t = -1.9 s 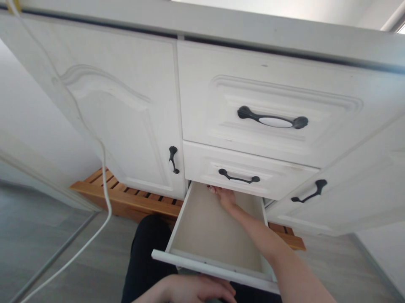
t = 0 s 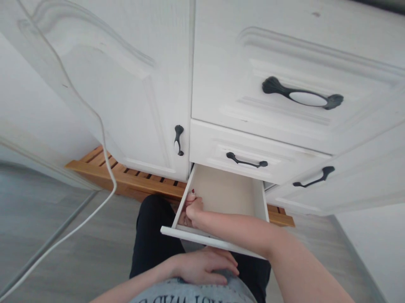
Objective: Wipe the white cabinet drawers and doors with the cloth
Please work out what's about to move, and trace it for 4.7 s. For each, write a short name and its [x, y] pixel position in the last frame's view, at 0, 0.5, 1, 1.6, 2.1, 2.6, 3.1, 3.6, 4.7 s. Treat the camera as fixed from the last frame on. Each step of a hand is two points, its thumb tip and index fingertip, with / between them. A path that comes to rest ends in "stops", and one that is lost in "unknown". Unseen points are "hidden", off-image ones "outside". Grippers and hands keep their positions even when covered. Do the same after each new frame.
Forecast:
pink and white cloth: [189, 205] [164, 202] [195, 265] [273, 234] [261, 187] [179, 167] [212, 183] [246, 200] [182, 178]
white drawer with black handle: [223, 219] [223, 219] [223, 219] [231, 185] stops
left hand: [230, 292]/[243, 277] [228, 287]/[241, 278] [231, 273]/[233, 280] [226, 208]/[235, 205] [220, 215]/[228, 212] [190, 241]/[194, 239] [188, 238]/[193, 238] [189, 238]/[193, 238] unknown
right hand: [184, 197]/[183, 200] [174, 213]/[162, 205] [206, 272]/[196, 263] [280, 248]/[277, 238] [273, 192]/[264, 187] [182, 176]/[175, 167] [219, 186]/[212, 180] [258, 207]/[249, 197] [188, 183]/[182, 177]

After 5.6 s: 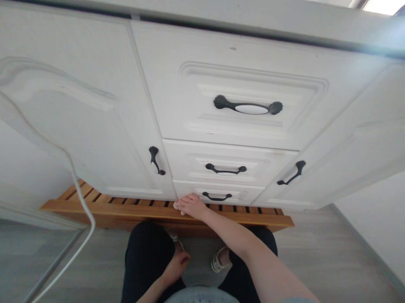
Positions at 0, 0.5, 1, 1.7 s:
pink and white cloth: [179, 206] [233, 211] [249, 223] [227, 225]
left hand: [188, 263]/[191, 263] [187, 265]/[191, 266] [190, 266]/[194, 266] [227, 250]/[217, 218]
right hand: [181, 211]/[178, 207] [235, 212]/[228, 211] [251, 220]/[246, 216] [228, 229]/[230, 222]

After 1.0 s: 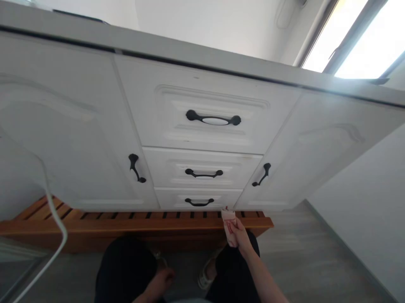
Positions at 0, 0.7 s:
pink and white cloth: [229, 225] [205, 227]
left hand: [171, 280]/[176, 279] [205, 251]/[197, 222]
right hand: [231, 222]/[227, 219] [205, 231]/[209, 224]

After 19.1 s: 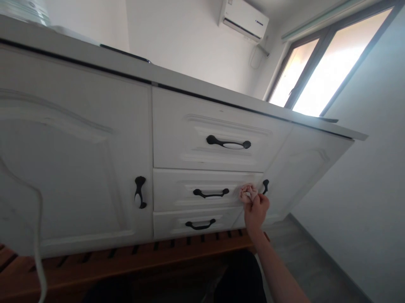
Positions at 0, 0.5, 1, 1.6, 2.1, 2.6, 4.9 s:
pink and white cloth: [248, 194] [204, 241] [200, 284] [241, 254] [238, 273] hidden hidden
white drawer with black handle: [199, 222] [201, 221] [205, 240] [207, 261] [208, 274] [202, 275] [205, 271]
right hand: [251, 202]/[250, 196] [218, 245]/[206, 234] [204, 283]/[197, 267] [245, 260]/[237, 247] [241, 280]/[237, 279] [167, 206]/[168, 205] [188, 205]/[187, 199]

